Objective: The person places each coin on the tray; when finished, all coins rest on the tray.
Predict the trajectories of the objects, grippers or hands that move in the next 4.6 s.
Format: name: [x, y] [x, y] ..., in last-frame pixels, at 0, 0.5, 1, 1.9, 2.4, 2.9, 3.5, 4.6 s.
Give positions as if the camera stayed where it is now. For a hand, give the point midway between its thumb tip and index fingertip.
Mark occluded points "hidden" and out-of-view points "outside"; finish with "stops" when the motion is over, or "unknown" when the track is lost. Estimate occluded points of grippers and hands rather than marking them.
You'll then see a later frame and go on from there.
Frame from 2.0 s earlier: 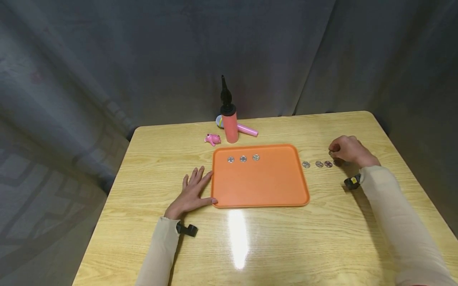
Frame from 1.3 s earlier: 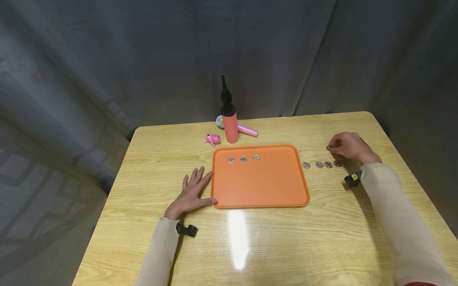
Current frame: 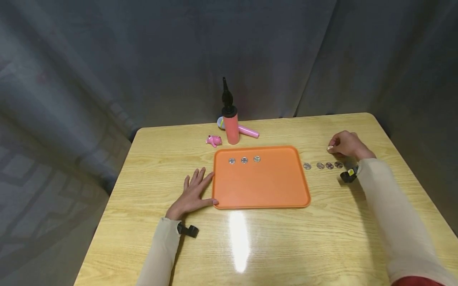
silver coin: [330, 149] [322, 149] [307, 149] [272, 157] stops
right hand: [335, 150] [329, 147] [313, 146] [275, 156] [272, 158] [278, 154] [307, 144] [348, 151]

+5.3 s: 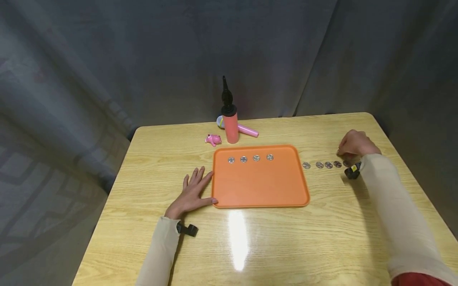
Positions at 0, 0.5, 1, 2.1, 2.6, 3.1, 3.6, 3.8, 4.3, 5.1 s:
silver coin: [340, 153] [338, 153] [336, 153] [335, 152] [334, 153] [334, 153] [333, 151] [332, 152] [331, 151] [317, 141]
right hand: [346, 155] [344, 154] [341, 153] [341, 152] [342, 153] [339, 152] [338, 151] stops

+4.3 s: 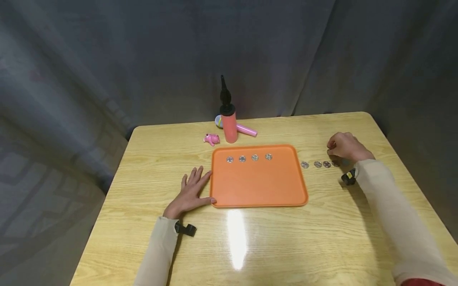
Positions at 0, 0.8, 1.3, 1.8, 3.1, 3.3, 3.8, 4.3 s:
silver coin: [330, 151] [316, 141] [315, 142] [313, 145] [310, 149] [311, 149] [314, 152] [316, 154]
right hand: [334, 152] [333, 151] [318, 142] [319, 146] [315, 149] [315, 151] [316, 151] [319, 152]

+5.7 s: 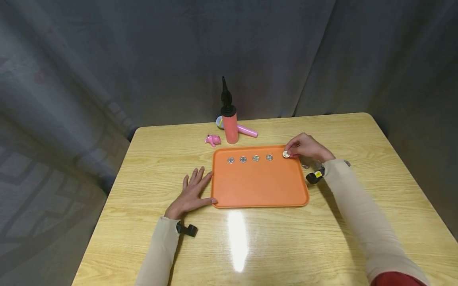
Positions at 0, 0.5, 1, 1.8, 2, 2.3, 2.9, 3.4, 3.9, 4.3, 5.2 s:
silver coin: [306, 165] [306, 165] [306, 165] [306, 165] [306, 165] [305, 165] [305, 166] [305, 168] [306, 165] [290, 161] [242, 170]
right hand: [291, 152] [285, 156] [286, 155] [309, 156] [309, 163] [307, 165] [310, 168] [309, 171] [310, 165] [294, 161] [245, 170]

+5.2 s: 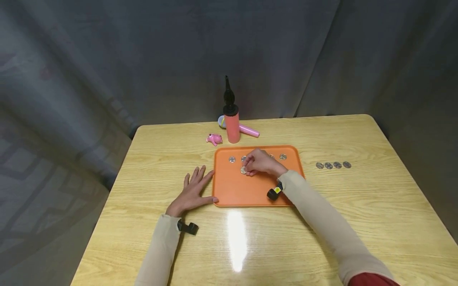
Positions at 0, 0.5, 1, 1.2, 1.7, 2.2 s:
silver coin: [243, 170] [234, 170] stops
right hand: [247, 169] [236, 170] [233, 173] [233, 173] [251, 162] [298, 150]

